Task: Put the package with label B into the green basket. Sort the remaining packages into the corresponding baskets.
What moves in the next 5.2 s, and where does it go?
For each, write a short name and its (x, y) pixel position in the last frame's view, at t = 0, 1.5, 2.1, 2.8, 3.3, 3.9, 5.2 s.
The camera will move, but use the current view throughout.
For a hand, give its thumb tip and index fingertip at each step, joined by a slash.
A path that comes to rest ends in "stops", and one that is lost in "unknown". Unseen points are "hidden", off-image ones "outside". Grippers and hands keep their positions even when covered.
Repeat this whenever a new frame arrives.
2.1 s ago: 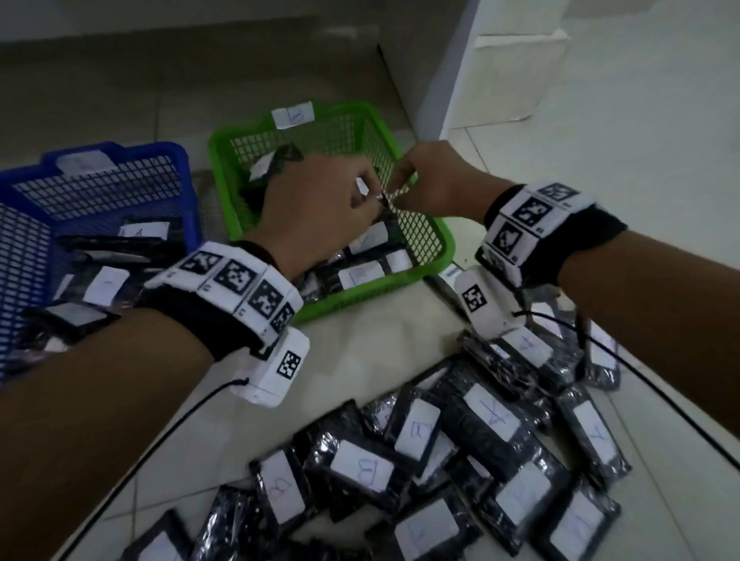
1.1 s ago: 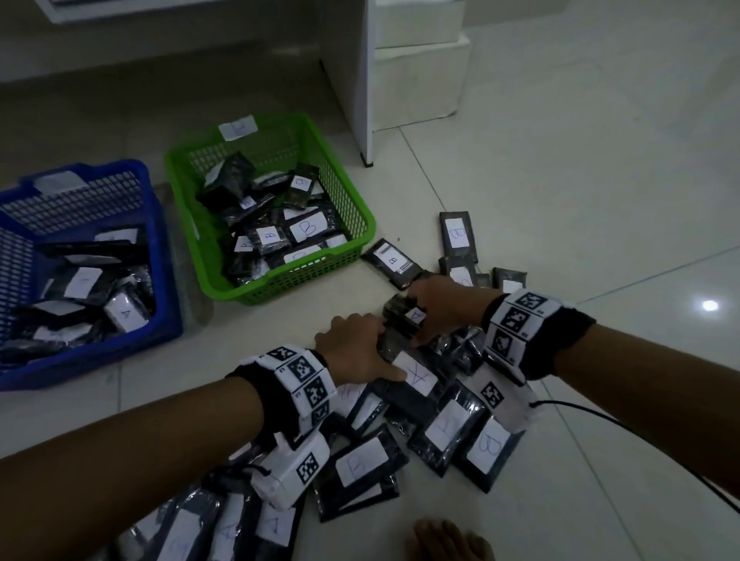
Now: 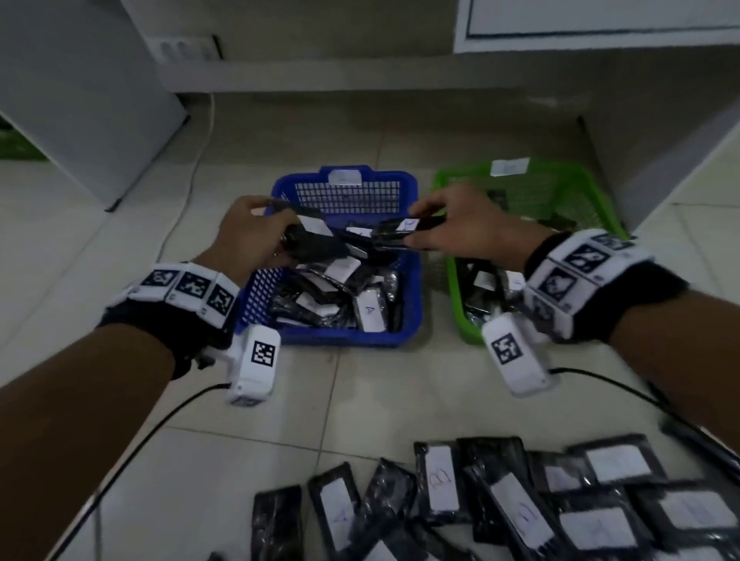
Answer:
large black package labeled A: (310, 237) (302, 215) stops
black package labeled A: (401, 228) (350, 236) stops
black package with red B label: (441, 478) (441, 478) (473, 476) (508, 314) (511, 305) (501, 312) (501, 312)
long black package labeled B: (518, 509) (518, 509) (507, 493) (608, 283) (571, 300) (579, 306) (579, 306)
black package labeled A: hidden hidden hidden (515, 489) (515, 489) (514, 489) (491, 209)
small black package labeled B: (560, 474) (560, 474) (560, 474) (560, 474) (560, 474) (564, 473) (582, 291)
left hand: (299, 215)/(291, 207) (412, 280)/(395, 284) (480, 514)/(465, 444) (507, 310)/(494, 285) (485, 297)/(495, 281) (524, 494)/(494, 424) (461, 214)/(461, 209)
right hand: (405, 242)/(409, 220) (421, 261)/(415, 253) (505, 533)/(484, 466) (649, 262)/(654, 252) (605, 275)/(618, 271) (548, 476)/(545, 441) (581, 284)/(587, 277)

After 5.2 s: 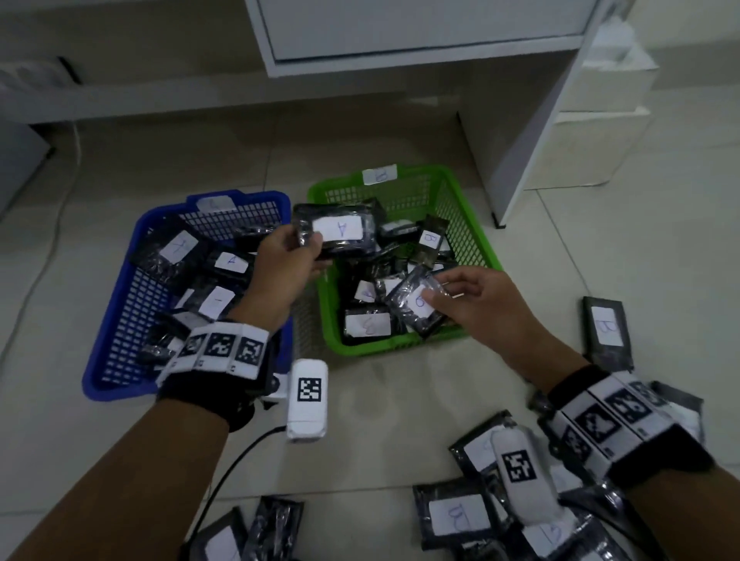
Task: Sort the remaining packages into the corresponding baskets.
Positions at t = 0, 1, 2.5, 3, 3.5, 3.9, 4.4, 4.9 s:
black package labeled A: (338, 228) (232, 260) stops
black package labeled B: (483, 445) (483, 445) (357, 271) stops
black package labeled B: (458, 514) (458, 514) (430, 273) (433, 294) stops
black package labeled B: hidden hidden (480, 526) (480, 526) (487, 510) (439, 394) (366, 264) (374, 263)
black package labeled B: (550, 482) (550, 482) (550, 482) (550, 482) (541, 489) (520, 452) (447, 249) (441, 252)
left hand: (313, 235)/(317, 230) (354, 295)/(350, 289) (341, 285)/(344, 259) (448, 422)/(445, 413) (492, 538)/(479, 497) (435, 390)/(443, 365) (356, 265)/(356, 241) (332, 278)/(342, 264)
right hand: (423, 292)/(431, 283) (406, 241)/(397, 245) (438, 267)/(446, 263) (463, 378)/(458, 365) (556, 514)/(531, 469) (503, 453)/(497, 435) (446, 230)/(459, 233) (396, 252)/(396, 252)

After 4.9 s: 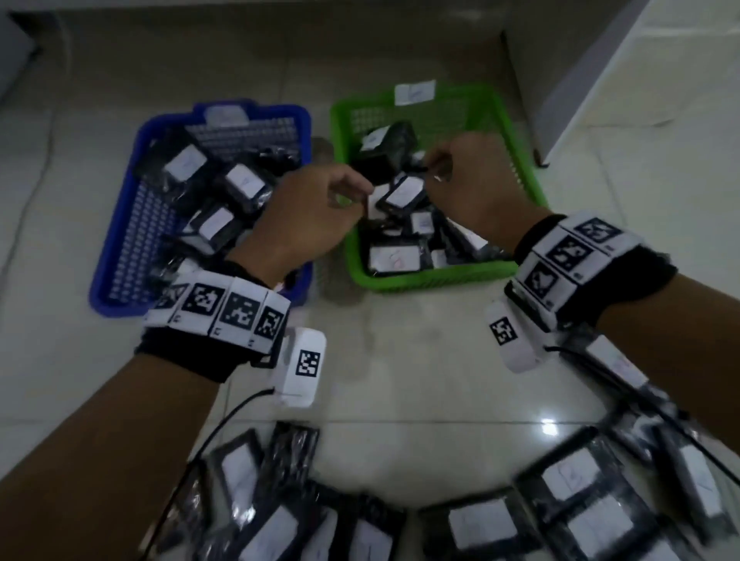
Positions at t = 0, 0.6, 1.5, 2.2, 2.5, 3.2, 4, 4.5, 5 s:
black package labeled A: (239, 474) (235, 484) (165, 427) (134, 257) (145, 224) hidden hidden hidden hidden
long black package labeled A: hidden outside outside (248, 244) (239, 198) (224, 215) (224, 215) (224, 215) hidden
black package labeled A: hidden hidden outside outside outside outside (130, 503) (171, 292) (176, 217)
small black package labeled A: (158, 526) (158, 526) (158, 526) (158, 526) (158, 526) (135, 549) (155, 453) (272, 291) (248, 224)
small shiny black package labeled B: (290, 453) (273, 465) (260, 419) stops
left hand: (362, 199)/(373, 185) (210, 510)/(242, 445) (156, 440)/(150, 442) (125, 270)/(106, 241) (146, 233)/(146, 216) (70, 557)/(63, 518) (87, 499)/(95, 492) (114, 299)/(122, 284) (140, 250)/(137, 214)
right hand: (434, 176)/(433, 178) (282, 471)/(238, 458) outside/(215, 546) (274, 246)/(273, 248) (251, 197)/(256, 203) (134, 556)/(105, 521) (113, 448)/(139, 464) (275, 255)/(275, 276) (260, 220)/(272, 224)

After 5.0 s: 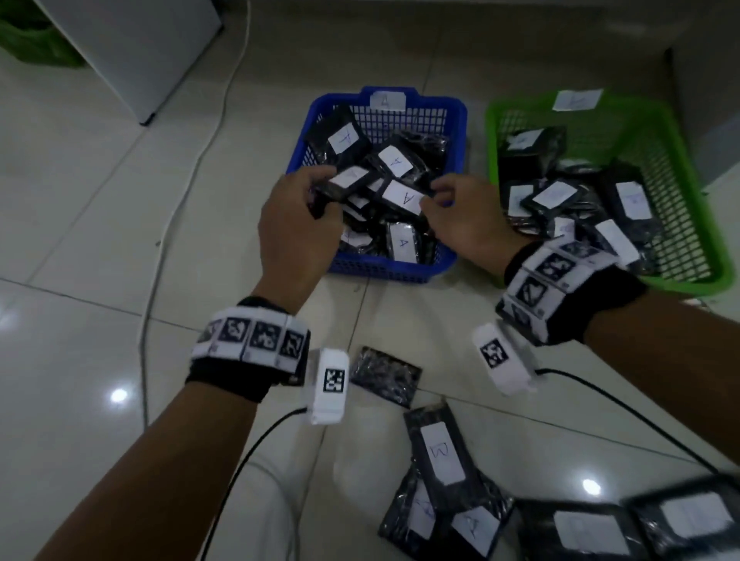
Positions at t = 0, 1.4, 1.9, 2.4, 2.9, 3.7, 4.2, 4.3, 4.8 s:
small shiny black package labeled B: (386, 376) (390, 259) (518, 195) (522, 188) stops
long black package labeled B: (442, 452) (469, 282) (628, 191) (634, 207) (639, 220) stops
black package labeled A: (414, 509) (414, 509) (414, 509) (414, 509) (420, 503) (350, 249) (354, 180) stops
black package labeled A: (475, 526) (475, 526) (475, 526) (475, 526) (473, 527) (451, 270) (411, 171) (413, 170) (420, 169)
left hand: (332, 201)/(337, 170) (387, 263)/(388, 234) (530, 200)/(518, 177) (564, 237)/(567, 234) (451, 502)/(458, 451) (343, 248)/(340, 228) (335, 200)/(340, 194) (341, 206)/(342, 188) (565, 466)/(556, 429)
right hand: (425, 195)/(430, 202) (484, 252)/(475, 252) (675, 176)/(682, 191) (631, 232)/(622, 244) (500, 499)/(485, 446) (468, 282)/(476, 264) (419, 163)/(432, 159) (424, 170)/(437, 151) (580, 378)/(563, 360)

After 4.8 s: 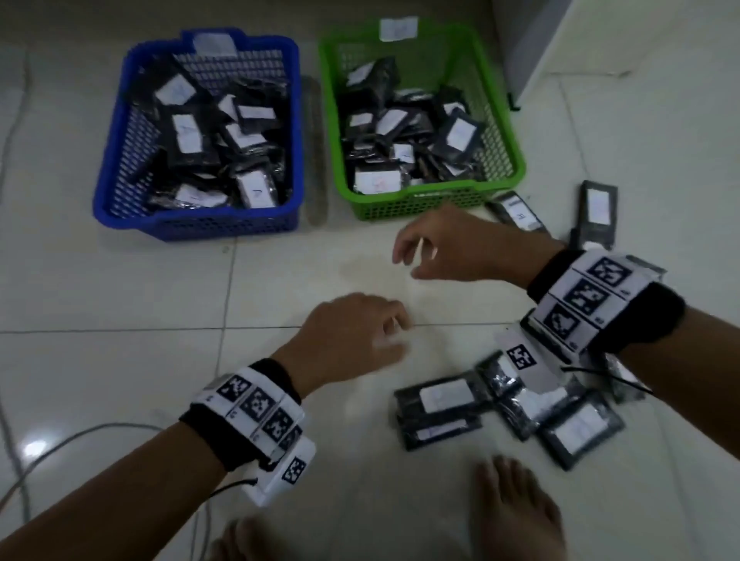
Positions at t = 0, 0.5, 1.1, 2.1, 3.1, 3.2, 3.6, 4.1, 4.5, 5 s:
large black package labeled B: (445, 396) (430, 350) (362, 108) (393, 119) stops
black package labeled B: (441, 430) (441, 430) (401, 344) (457, 124) stops
black package labeled B: (499, 372) (499, 372) (499, 372) (499, 372) (500, 331) (498, 310) (484, 209) (399, 109) (402, 76) (414, 78)
large black package labeled B: (538, 401) (538, 401) (538, 401) (538, 401) (531, 395) (533, 398) (513, 326) (455, 102) (431, 82) (431, 82)
left hand: (412, 348)/(407, 323) (430, 376)/(420, 347) (349, 106)/(348, 85) (524, 215)/(522, 208) (509, 339)/(501, 325) (507, 314)/(502, 303) (479, 198)/(485, 183) (395, 111)/(394, 91) (404, 90)/(410, 69) (570, 238)/(573, 239)
right hand: (415, 275)/(400, 264) (475, 326)/(454, 309) (422, 349)/(414, 327) (536, 204)/(536, 198) (534, 401)/(549, 360) (535, 398)/(547, 360) (543, 300)/(544, 298) (480, 105)/(489, 103) (461, 86)/(467, 84) (587, 265)/(589, 252)

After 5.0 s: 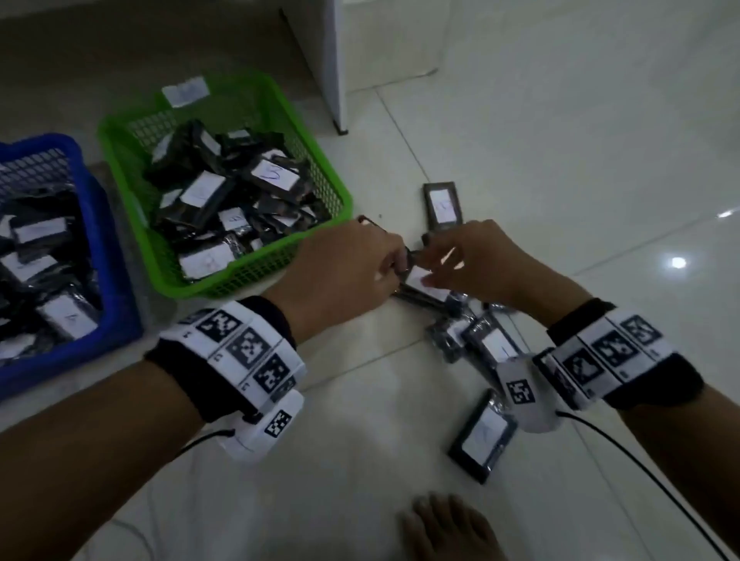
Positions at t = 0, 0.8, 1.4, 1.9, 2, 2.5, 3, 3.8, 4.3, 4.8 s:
black package labeled B: (483, 436) (473, 438) (370, 316) (228, 221) (230, 229) stops
long black package labeled A: (495, 345) (497, 352) (417, 259) (296, 180) (267, 184) outside hidden hidden hidden hidden
black package with printed B label: (374, 240) (374, 240) (374, 240) (374, 240) (374, 240) (374, 240) (374, 240) (374, 240) (395, 219) (387, 154)
black package labeled B: (443, 206) (443, 206) (443, 206) (443, 206) (443, 206) (443, 206) (443, 206) (443, 206) (437, 190) (435, 199)
left hand: (394, 270)/(401, 267) (438, 435)/(482, 448) (371, 314)/(373, 299) (190, 215)/(198, 203) (167, 213)/(180, 204) outside outside (395, 161)/(407, 157) (385, 226)/(387, 202) (379, 158)/(380, 130)
right hand: (428, 282)/(426, 269) (498, 370)/(511, 341) (429, 260)/(425, 242) (309, 181)/(306, 168) (285, 184)/(280, 168) outside (20, 194)/(12, 193) (447, 200)/(434, 193) (428, 231)/(422, 219) (424, 251)/(428, 236)

